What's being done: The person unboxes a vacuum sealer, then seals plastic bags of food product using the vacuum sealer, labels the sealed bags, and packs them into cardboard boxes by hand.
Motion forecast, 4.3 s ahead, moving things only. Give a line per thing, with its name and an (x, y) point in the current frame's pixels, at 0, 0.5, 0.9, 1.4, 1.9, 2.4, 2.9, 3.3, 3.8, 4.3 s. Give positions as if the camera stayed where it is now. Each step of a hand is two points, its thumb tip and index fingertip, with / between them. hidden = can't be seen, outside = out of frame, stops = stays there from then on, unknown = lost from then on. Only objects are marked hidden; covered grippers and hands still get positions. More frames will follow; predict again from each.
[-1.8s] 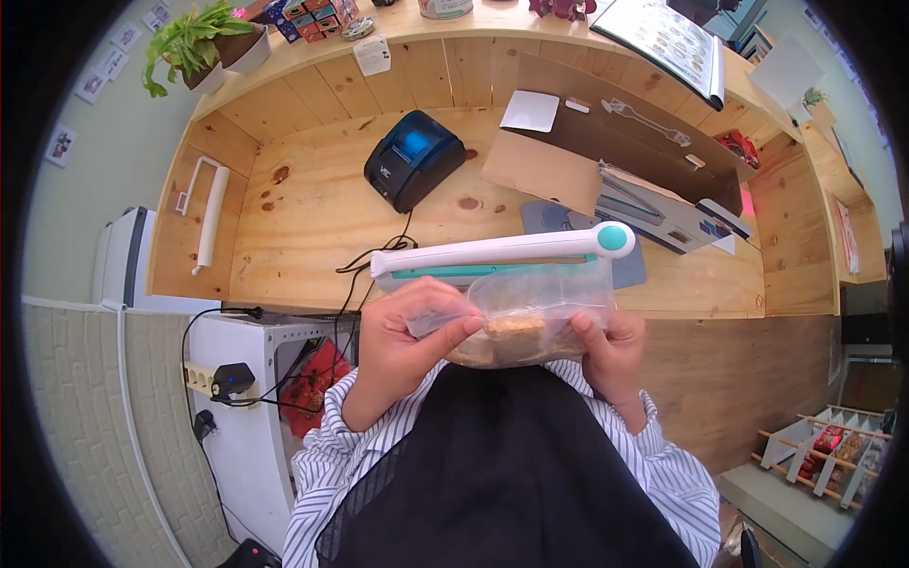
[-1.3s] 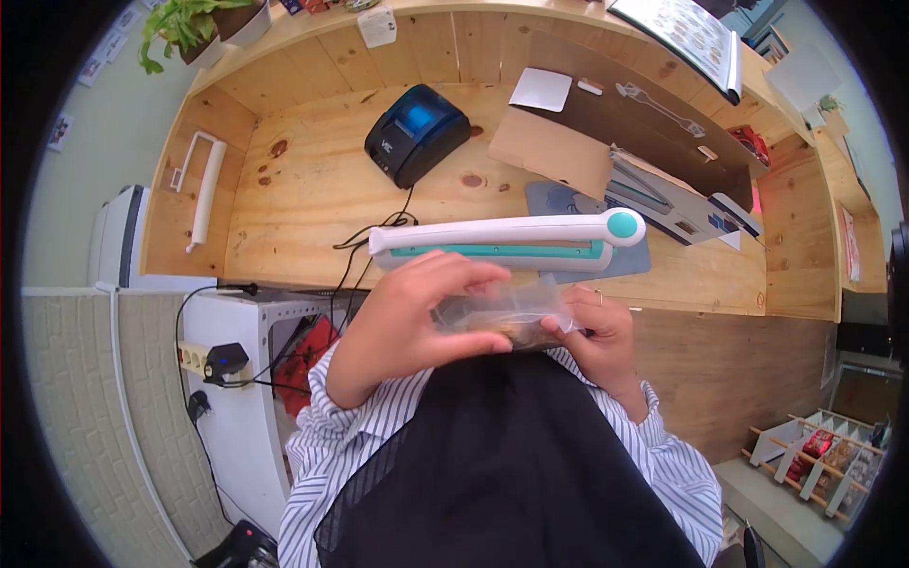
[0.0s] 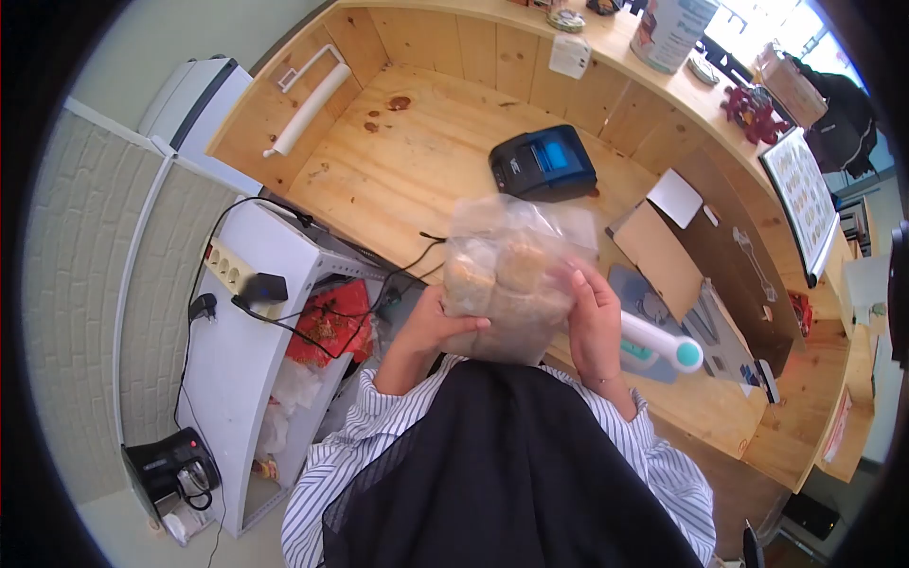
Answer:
clear plastic bag of food pieces: (511, 280) (384, 174) (412, 188) stops
white and teal heat sealer: (632, 338) (632, 338) (632, 338) (632, 338) (632, 338) (632, 338) (632, 338) (632, 338) (568, 311) (594, 315)
black power plug with cord: (241, 301) (241, 301) (241, 301) (241, 301) (241, 301) (241, 301) (159, 312) (439, 330) (585, 339) (560, 338)
left hand: (483, 322)/(486, 293) (385, 173)/(384, 160) (402, 182)/(391, 178) (413, 170)/(403, 154) (377, 261)/(371, 250) (256, 326)/(226, 323) (264, 319)/(228, 313) (304, 329)/(285, 291) (442, 264)/(418, 239) (443, 298)/(415, 280)
right hand: (576, 274)/(558, 267) (674, 322)/(665, 306) (707, 404)/(703, 389) (689, 373)/(695, 365) (564, 362)/(566, 356) (231, 328)/(232, 306) (169, 320)/(186, 305) (452, 356)/(448, 340) (575, 345)/(601, 305) (552, 320)/(560, 278)

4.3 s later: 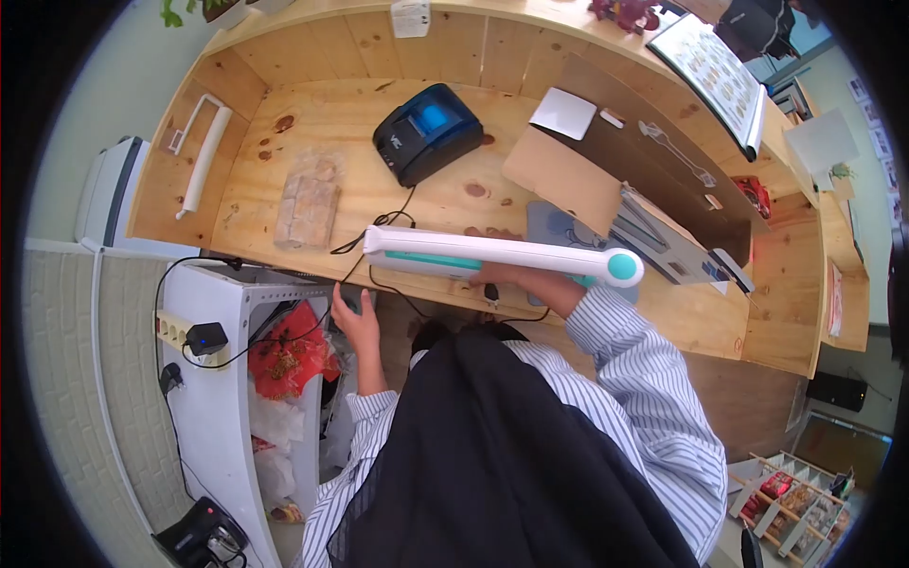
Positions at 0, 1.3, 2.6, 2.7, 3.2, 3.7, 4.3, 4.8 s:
white and teal heat sealer: (493, 257) hidden (644, 176) (640, 178) (636, 202) (654, 214) stops
black power plug with cord: (491, 293) hidden (667, 221) (669, 218) hidden hidden (636, 192) hidden
white and blue printed sealer box: (625, 185) (645, 188) (616, 186) (613, 187) (620, 201) (657, 218) (652, 227) (663, 228)
left hand: (366, 292)/(336, 283) (598, 147)/(593, 111) (519, 92)/(519, 98) (516, 93)/(517, 99) (522, 98)/(522, 98) (601, 158)/(602, 132) (600, 199)/(605, 167) (569, 200)/(572, 155)

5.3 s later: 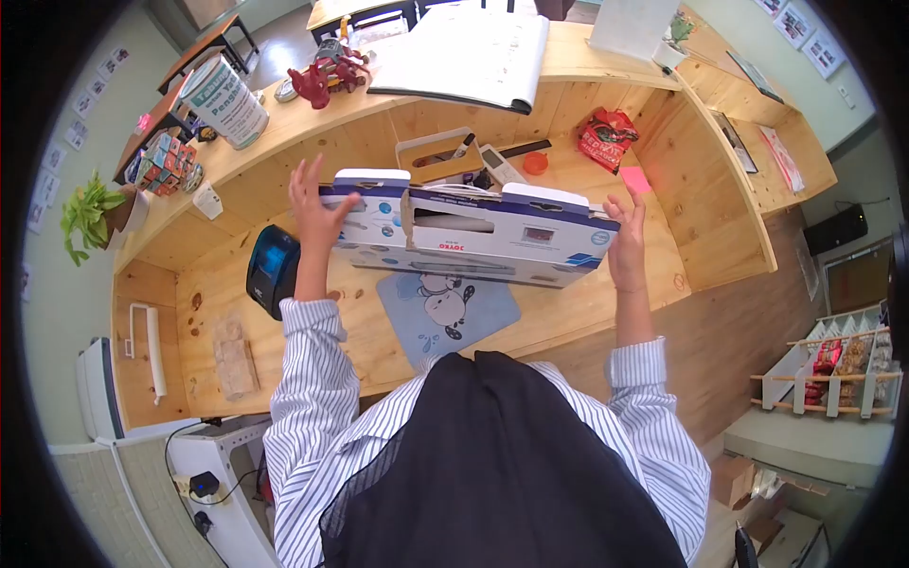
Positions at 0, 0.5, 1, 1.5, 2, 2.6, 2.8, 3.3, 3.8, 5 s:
white and blue printed sealer box: (469, 234) (463, 227) (453, 219) (460, 223) (457, 230) (552, 284) (665, 353) (764, 432) (759, 339) hidden
left hand: (352, 188)/(329, 162) (378, 225)/(347, 201) (408, 193)/(396, 182) (374, 190)/(364, 163) (327, 200)/(335, 202) (395, 204)/(416, 167) (597, 253)/(598, 204) (771, 360)/(771, 340) (741, 280)/(735, 281) (724, 275)/(723, 265)
right hand: (612, 208)/(618, 193) (609, 191)/(587, 188) (548, 211)/(557, 198) (564, 208)/(596, 182) (589, 230)/(583, 216) (663, 350)/(664, 316) (715, 437)/(721, 406) (757, 525)/(761, 512) (784, 403)/(781, 397) (668, 250)/(660, 252)

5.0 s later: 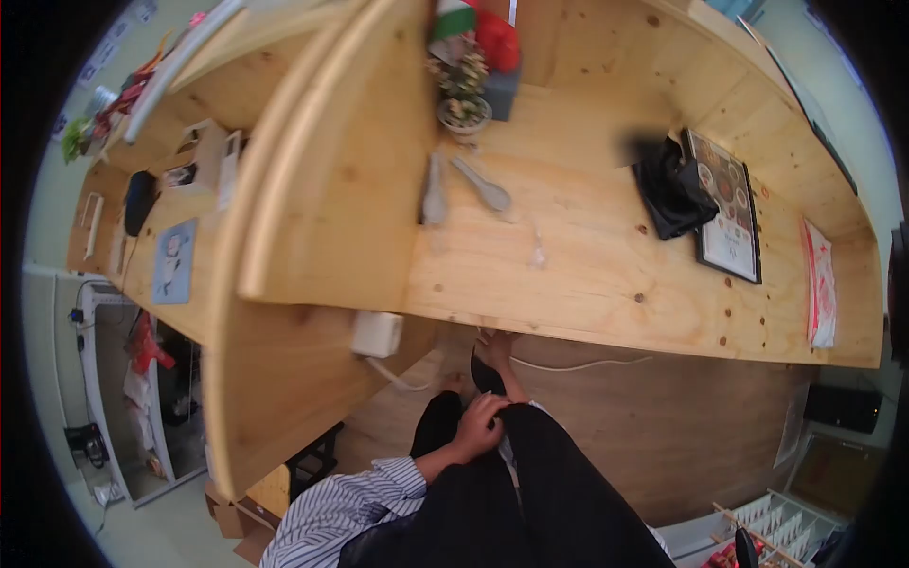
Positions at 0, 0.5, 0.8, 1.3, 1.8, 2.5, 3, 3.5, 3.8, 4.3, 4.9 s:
clear plastic bag of food pieces: (118, 252) (118, 252) (118, 252) (118, 252) (118, 252) (81, 325) outside outside outside outside outside
left hand: (506, 421)/(513, 405) (333, 497)/(339, 507) (251, 486)/(265, 493) (185, 448)/(196, 444) (143, 422)/(153, 417) (150, 454)/(157, 449) outside outside outside outside outside
right hand: (501, 325)/(504, 323) (441, 394)/(456, 381) (296, 437)/(299, 426) (121, 318)/(124, 316) (121, 260)/(129, 254) (85, 326)/(84, 315) outside outside outside outside outside

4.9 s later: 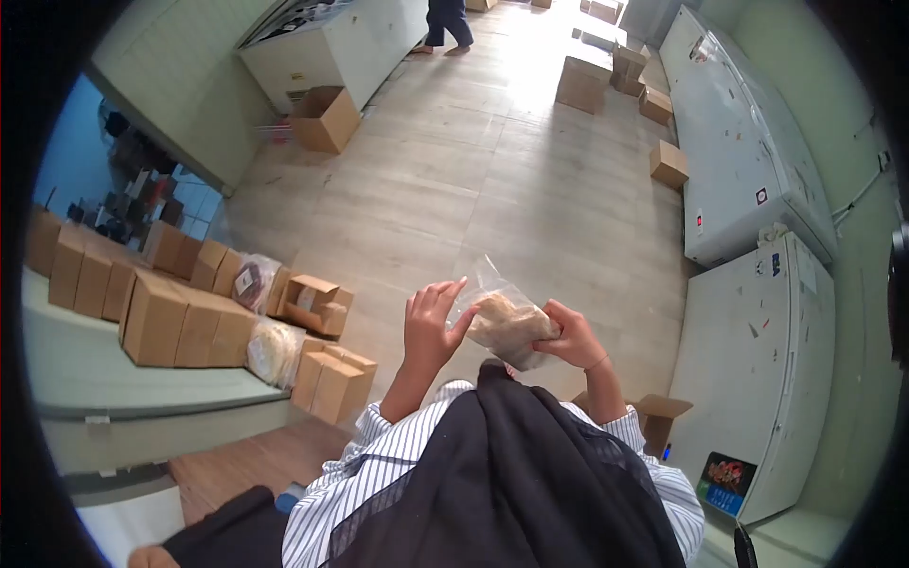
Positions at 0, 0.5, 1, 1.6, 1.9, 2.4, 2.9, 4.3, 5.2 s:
clear plastic bag of food pieces: (504, 319) (527, 111) (551, 20) outside outside outside outside outside outside
left hand: (475, 311)/(461, 279) (505, 74)/(508, 66) outside outside outside outside outside outside outside
right hand: (533, 349)/(539, 325) (533, 121)/(546, 115) (544, 24)/(556, 22) outside outside outside outside outside outside

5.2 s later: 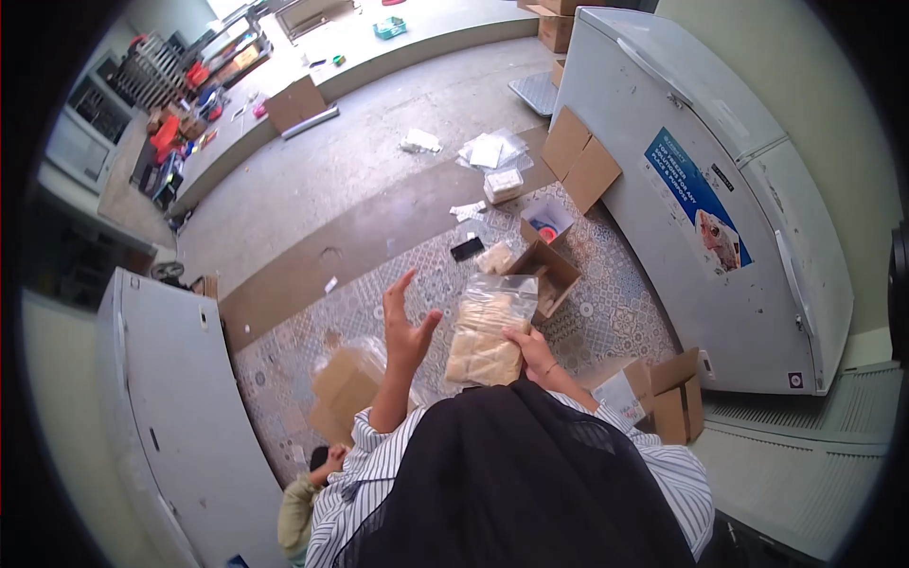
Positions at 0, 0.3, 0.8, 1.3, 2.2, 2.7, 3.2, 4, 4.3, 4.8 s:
clear plastic bag of food pieces: (491, 331) (546, 238) (521, 231) (498, 255) stops
clear bag of white paper scraps: (419, 142) (419, 142) (419, 142) (419, 142) (419, 142) (419, 142) (419, 142) (430, 152) (389, 277) (314, 389)
left hand: (450, 312)/(419, 280) (493, 218)/(497, 224) (398, 149)/(395, 160) (399, 186)/(391, 190) (460, 224)/(456, 223) (402, 163)/(401, 164) (351, 192)/(333, 192) (439, 211)/(439, 214) (447, 218)/(449, 216) (469, 263)/(475, 268)
right hand: (501, 332)/(497, 324) (541, 241)/(558, 241) (510, 232)/(521, 244) (497, 258)/(505, 264) (448, 285)/(445, 293) (437, 223)/(432, 222) (456, 146)/(461, 148) (444, 177)/(447, 179) (368, 327)/(371, 330) (318, 407)/(316, 408)

